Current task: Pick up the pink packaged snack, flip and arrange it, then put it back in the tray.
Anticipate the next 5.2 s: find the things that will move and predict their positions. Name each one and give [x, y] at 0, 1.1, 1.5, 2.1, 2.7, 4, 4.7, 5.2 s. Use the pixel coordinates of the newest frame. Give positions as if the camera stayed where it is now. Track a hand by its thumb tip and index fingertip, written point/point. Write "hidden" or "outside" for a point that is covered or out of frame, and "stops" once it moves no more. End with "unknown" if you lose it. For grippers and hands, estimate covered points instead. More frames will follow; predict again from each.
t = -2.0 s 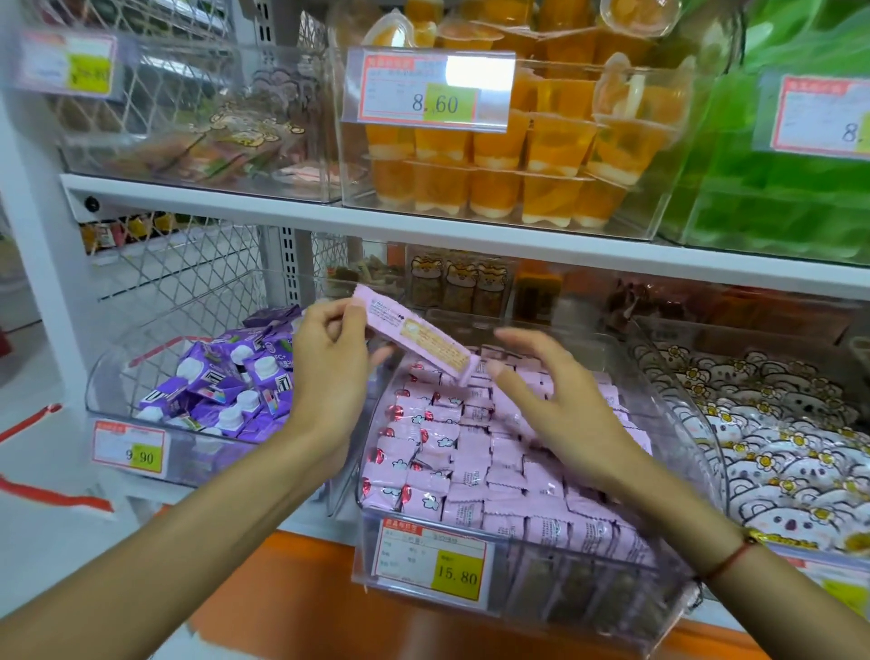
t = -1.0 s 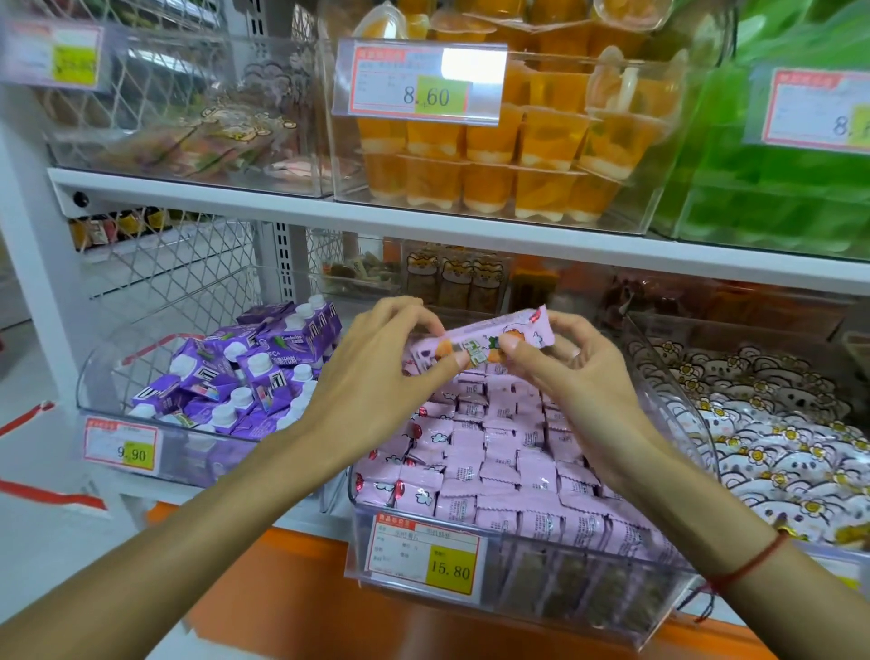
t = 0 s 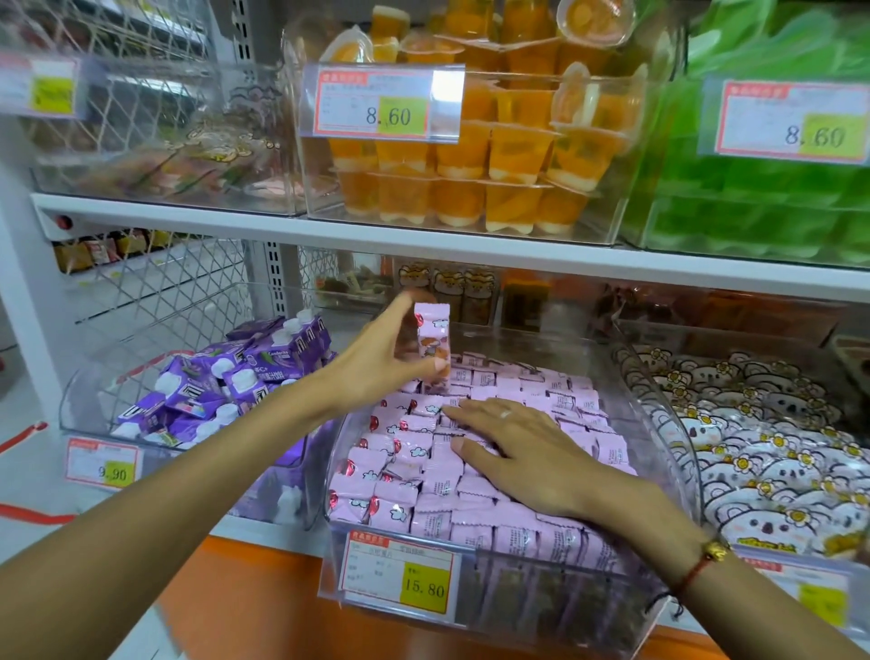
pink snack packet: hidden hidden [436, 381] [427, 327] [435, 340] [436, 359] hidden hidden
pink snack packet: hidden hidden hidden hidden hidden hidden [436, 371] [436, 352]
left hand: [448, 361]/[441, 317] [436, 361]/[447, 354] [439, 374]/[440, 371] [411, 279]/[416, 286] [392, 313]/[388, 301] [362, 393]/[375, 373] stops
right hand: [451, 437]/[439, 400] [444, 396]/[439, 369] [446, 391]/[436, 378] [445, 405]/[437, 385] [467, 342]/[453, 342] [429, 371]/[427, 348] [429, 370]/[431, 363] [438, 332]/[434, 336]

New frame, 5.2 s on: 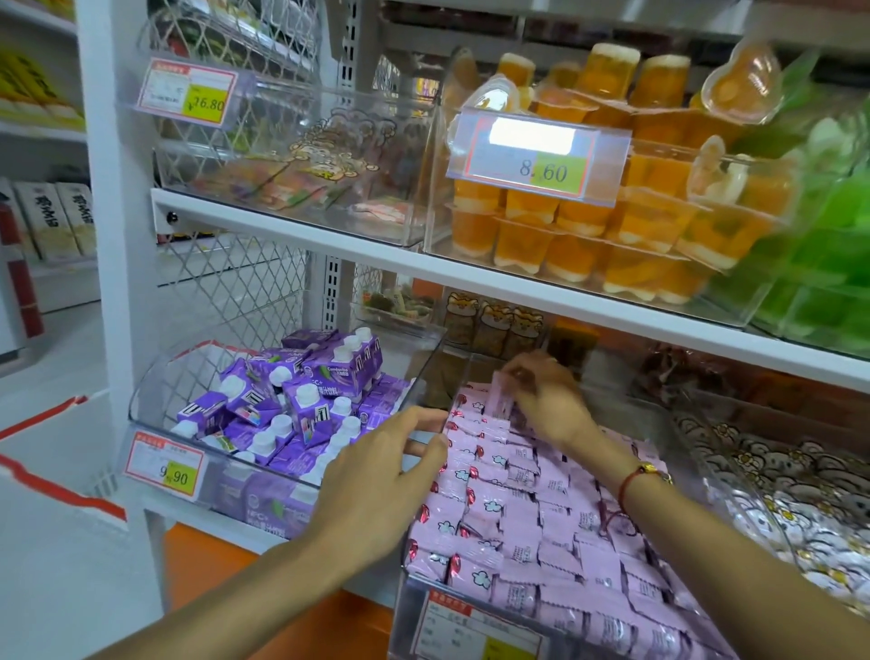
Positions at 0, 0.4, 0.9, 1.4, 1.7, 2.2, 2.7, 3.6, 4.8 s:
pink snack packet: [500, 395] [541, 407] [495, 422] [554, 369] [515, 377] [511, 392] [495, 424] hidden hidden
pink snack packet: hidden hidden hidden hidden hidden hidden hidden [499, 400] [492, 459]
left hand: [446, 437]/[458, 418] [509, 461]/[500, 360] [506, 418]/[500, 415] [461, 438]/[457, 383] [450, 440]/[454, 416] [450, 445]/[455, 418] [455, 446]/[460, 415] [453, 457]/[458, 441] [536, 451]/[530, 462]
right hand: [504, 374]/[500, 377] [599, 388]/[575, 391] [511, 432]/[510, 370] [526, 376]/[556, 365] [490, 389]/[530, 345] [495, 408]/[494, 391] [490, 414]/[484, 421] [501, 382]/[502, 391] [513, 491]/[516, 382]

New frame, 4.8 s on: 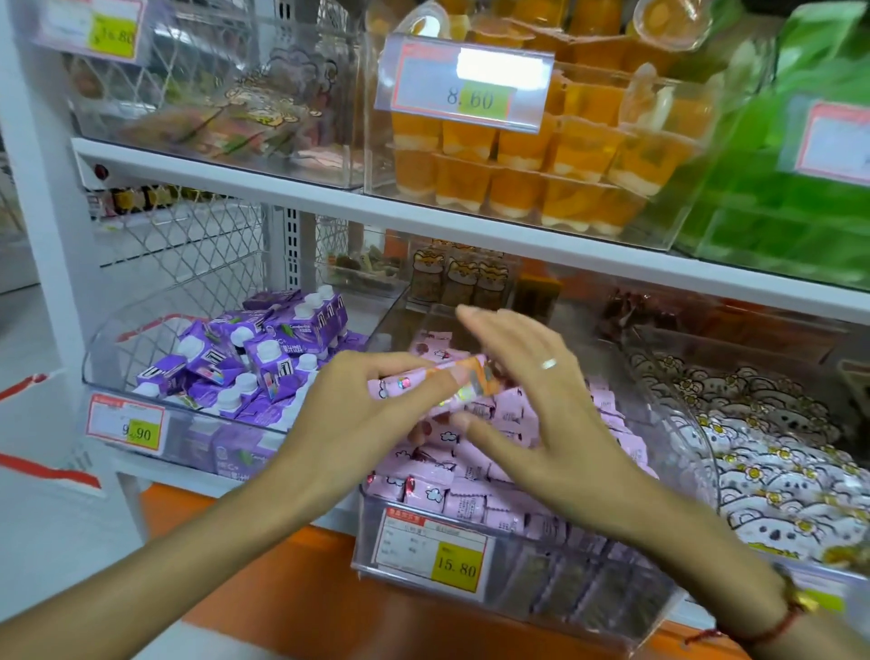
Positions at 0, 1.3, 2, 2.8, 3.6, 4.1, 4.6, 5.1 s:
pink snack packet: [435, 385] [468, 329] hidden hidden hidden hidden hidden hidden
pink snack packet: hidden hidden hidden hidden [488, 353] [495, 307] [505, 315] [500, 306]
left hand: [472, 373]/[470, 385] [399, 393]/[403, 367] [404, 382]/[407, 355] [493, 347]/[490, 347] [497, 350]/[486, 349] [500, 263]/[490, 268] [480, 269]/[471, 287] [484, 305]/[484, 290]
right hand: [456, 413]/[455, 313] [453, 344]/[468, 327] [498, 332]/[476, 329] [501, 370]/[491, 358] [499, 368]/[491, 350] [487, 375]/[491, 347] [498, 320]/[507, 294] [532, 289]/[516, 299]

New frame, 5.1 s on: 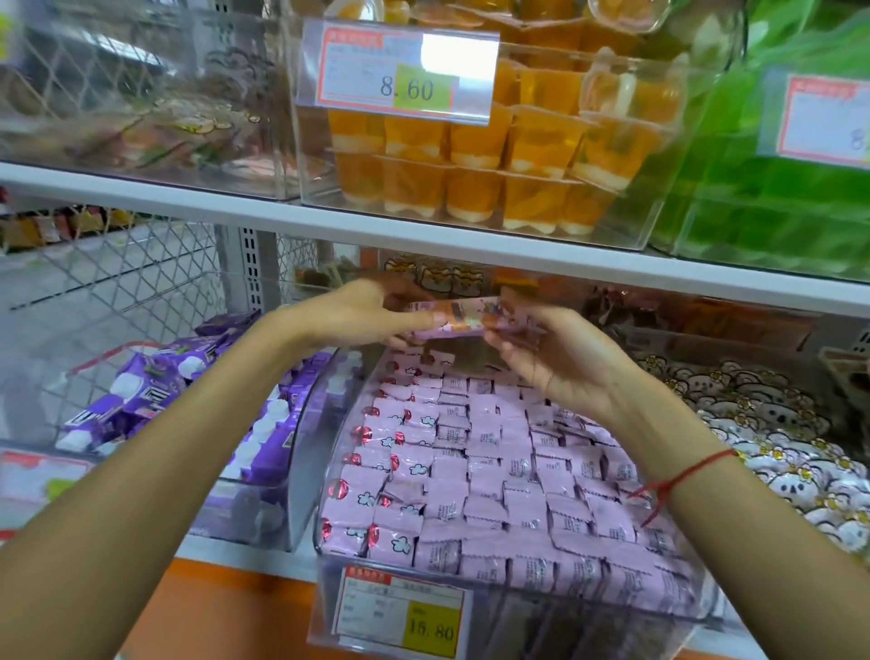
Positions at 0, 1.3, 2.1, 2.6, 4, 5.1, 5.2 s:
pink snack packet: [469, 318] [455, 332] [455, 372] hidden hidden hidden hidden
pink snack packet: hidden hidden hidden [453, 376] [494, 346] [455, 343] [453, 350]
left hand: [450, 319]/[451, 301] [465, 331]/[454, 279] [454, 352]/[461, 356] [459, 362]/[456, 362] [460, 336]/[440, 319] [454, 342]/[445, 314] [451, 352]/[452, 313]
right hand: [501, 298]/[485, 310] [489, 391]/[477, 376] [466, 395]/[475, 378] [466, 411]/[467, 385] [527, 326]/[503, 341] [453, 396]/[442, 377] [453, 399]/[441, 379]

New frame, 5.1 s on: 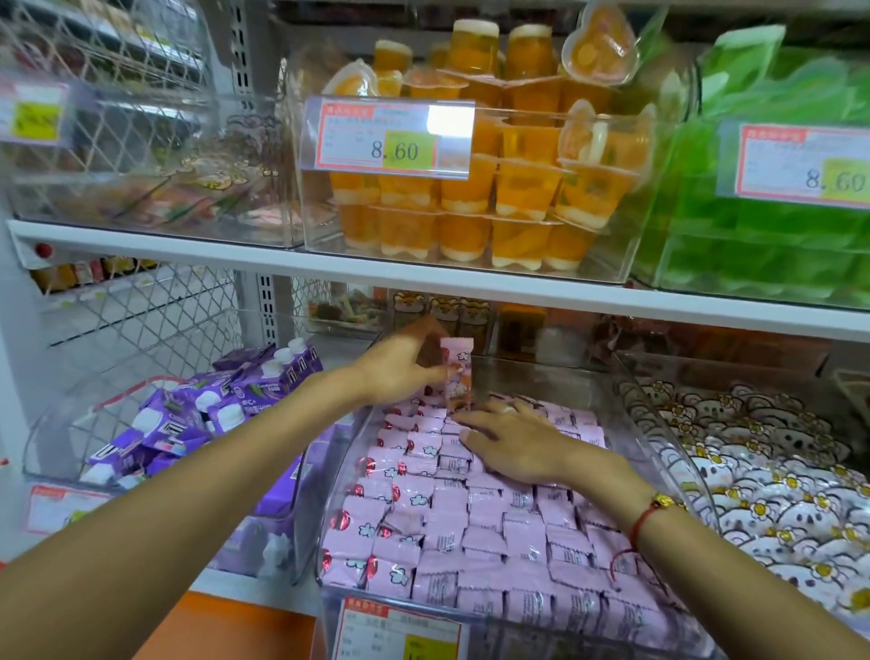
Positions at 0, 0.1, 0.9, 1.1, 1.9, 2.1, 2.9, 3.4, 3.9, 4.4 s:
pink snack packet: [457, 373] [455, 380] [462, 401] hidden hidden hidden hidden hidden hidden hidden
pink snack packet: hidden hidden hidden hidden [435, 358] [451, 378] [489, 385] [458, 360] [461, 392] hidden
left hand: [455, 373]/[447, 345] [453, 382]/[453, 344] [460, 416]/[462, 415] [465, 418]/[464, 415] [386, 314]/[397, 320] [386, 346]/[417, 351] [471, 404]/[474, 381] [471, 367]/[458, 326] [467, 391]/[459, 357] [456, 409]/[451, 410]
right hand: [455, 426]/[446, 407] [456, 428]/[445, 409] [484, 444]/[476, 419] [483, 455]/[475, 424] [482, 423]/[479, 393] [462, 411]/[476, 347] [502, 383]/[496, 373] [496, 451]/[497, 409] [493, 455]/[489, 426] [497, 451]/[490, 425]

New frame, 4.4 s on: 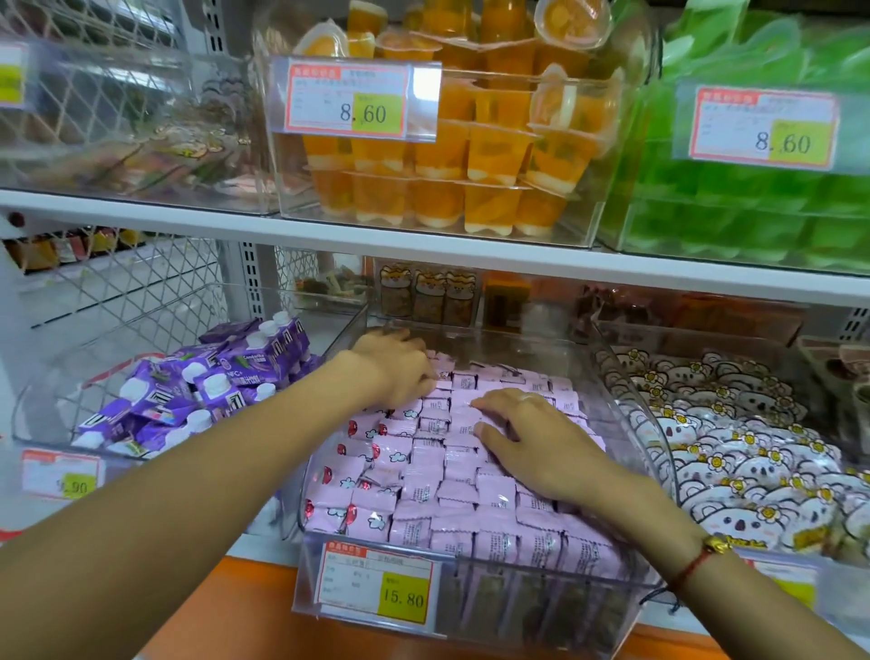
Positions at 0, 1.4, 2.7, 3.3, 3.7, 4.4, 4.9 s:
pink snack packet: hidden [423, 347] [435, 317] [435, 380] [435, 399] hidden hidden
pink snack packet: hidden hidden hidden hidden hidden [434, 426] [434, 402]
left hand: [437, 377]/[434, 379] [367, 305]/[380, 310] [435, 342]/[446, 262] [432, 376]/[443, 354] [432, 385]/[440, 388] [445, 415]/[450, 401] [448, 373]/[454, 374]
right hand: [474, 414]/[469, 391] [434, 385]/[444, 324] [454, 410]/[446, 376] [452, 423]/[437, 396] [464, 407]/[451, 384] [460, 439]/[456, 408] [459, 441]/[455, 408]

